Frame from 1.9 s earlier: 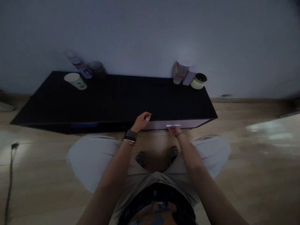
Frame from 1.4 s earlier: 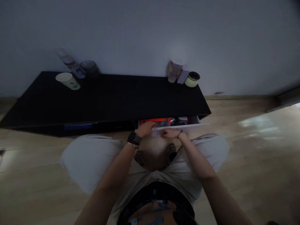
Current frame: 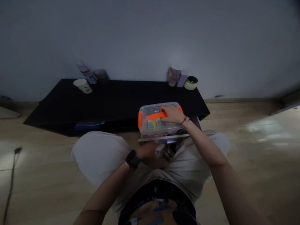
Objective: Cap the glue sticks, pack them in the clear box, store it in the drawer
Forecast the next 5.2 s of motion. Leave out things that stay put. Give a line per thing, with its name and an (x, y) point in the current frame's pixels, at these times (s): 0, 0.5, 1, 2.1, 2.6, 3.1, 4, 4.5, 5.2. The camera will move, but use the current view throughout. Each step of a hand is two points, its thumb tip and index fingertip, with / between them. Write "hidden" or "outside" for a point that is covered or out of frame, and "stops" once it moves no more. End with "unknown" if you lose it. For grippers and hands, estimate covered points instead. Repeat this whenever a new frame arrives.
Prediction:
pale cabinet drawer: (174, 138) (166, 123) (166, 123) (166, 123) (166, 123) (166, 123) (166, 123) (166, 123) hidden
clear box with orange latches: (160, 122) (162, 107) (152, 94) (149, 94) (149, 94) (150, 92) (149, 94) (145, 91) (139, 87)
clear lid with orange handle: (159, 116) (162, 101) (151, 91) (149, 89) (149, 89) (150, 88) (161, 76) (183, 88) (181, 94)
green glue stick: hidden hidden hidden hidden hidden hidden (155, 93) (152, 91) (148, 89)
green glue stick: hidden hidden hidden hidden hidden hidden (152, 93) (148, 86) (139, 69)
green glue stick: hidden hidden hidden hidden hidden hidden (141, 98) (139, 91) (132, 73)
yellow glue stick: (154, 124) (154, 108) hidden (141, 79) (141, 79) (141, 79) (141, 79) (140, 76) (137, 71)
white glue cap: hidden hidden hidden hidden hidden hidden (155, 89) (151, 88) (145, 86)
white glue cap: hidden hidden hidden hidden hidden hidden (152, 89) (147, 83) (138, 68)
white glue cap: hidden hidden hidden hidden hidden hidden (142, 94) (139, 88) (131, 71)
yellow glue cap: hidden hidden hidden hidden hidden hidden (148, 91) (144, 85) (136, 71)
right hand: (161, 119)/(162, 114) (163, 104)/(162, 98) (154, 95)/(152, 89) (162, 84)/(161, 82) (148, 90)/(152, 89) (151, 89)/(154, 88) (161, 75)/(161, 78) (184, 85)/(186, 84) (153, 81)/(151, 80)

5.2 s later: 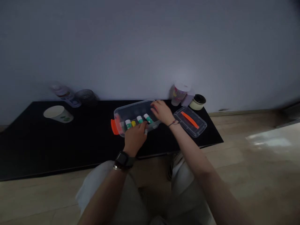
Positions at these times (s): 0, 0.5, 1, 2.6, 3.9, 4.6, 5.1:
clear box with orange latches: (137, 119) (136, 123) (138, 122) (122, 119) stops
green glue stick: (149, 119) (143, 124) (144, 119) (150, 132) (140, 150) (154, 126) (174, 122)
white glue cap: (146, 116) (144, 115) (142, 114) (153, 122) hidden (163, 118) (163, 118)
left hand: (145, 128)/(147, 124) (150, 133)/(150, 131) (152, 133)/(151, 130) (155, 132)/(155, 129) (144, 151)/(146, 153) (158, 132)/(154, 123) (159, 136)/(159, 132)
right hand: (155, 108)/(153, 106) (147, 131)/(140, 124) (144, 126)/(141, 123) (144, 124)/(149, 123) (185, 95)/(182, 103) (151, 125)/(155, 126) (172, 122)/(175, 121)

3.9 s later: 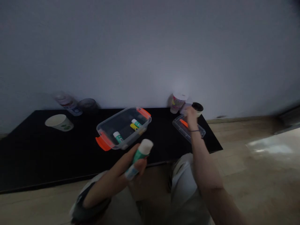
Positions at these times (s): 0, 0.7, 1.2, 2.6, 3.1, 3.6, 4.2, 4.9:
green glue stick: (140, 158) (153, 133) (173, 129) (170, 128) stops
green glue stick: (137, 124) (137, 124) (137, 124) (137, 124) (136, 125) (135, 127) (153, 135) (147, 159)
white glue cap: (134, 121) (134, 121) (134, 121) (134, 121) hidden hidden (159, 126) (196, 110)
left hand: (144, 159)/(146, 161) (157, 140)/(153, 130) (158, 144)/(158, 139) (152, 141)/(153, 135) (148, 143)/(152, 137) (145, 139)/(144, 129) (152, 139)/(153, 133) (152, 147)/(153, 158)
right hand: (183, 103)/(180, 111) (150, 133)/(154, 134) (171, 129)/(174, 128) (172, 85)/(182, 77) unknown

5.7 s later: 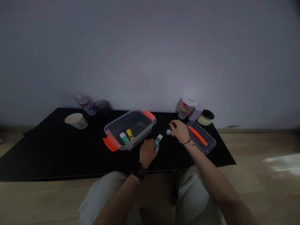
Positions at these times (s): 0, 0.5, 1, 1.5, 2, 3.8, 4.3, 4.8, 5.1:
green glue stick: (157, 142) (153, 139) (149, 137) (145, 138) stops
green glue stick: (125, 139) (125, 130) (125, 122) (159, 147) hidden (165, 130) stops
yellow glue stick: (130, 134) (130, 134) (130, 134) (130, 134) (130, 134) (112, 138) (128, 118) (157, 152) (160, 156)
white glue cap: (122, 135) (122, 125) (122, 115) (162, 135) (176, 128) (158, 138) stops
yellow glue cap: (128, 131) (128, 131) (128, 131) (128, 131) (128, 131) (110, 135) (126, 110) (160, 141) (164, 141)

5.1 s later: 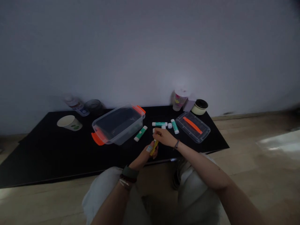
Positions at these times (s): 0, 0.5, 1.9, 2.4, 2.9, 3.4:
yellow glue stick: (154, 148) (160, 148) (161, 136) stops
yellow glue cap: (157, 133) (170, 126) hidden (172, 135) stops
left hand: (155, 139)/(159, 148) (158, 146)/(161, 154) (157, 153)/(158, 147) (169, 176)/(171, 166) (165, 211)/(175, 199) unknown
right hand: (153, 136)/(157, 138) (169, 125)/(170, 124) (162, 128)/(165, 130) (161, 149)/(163, 150) (172, 167)/(171, 169) (213, 180)/(211, 181)

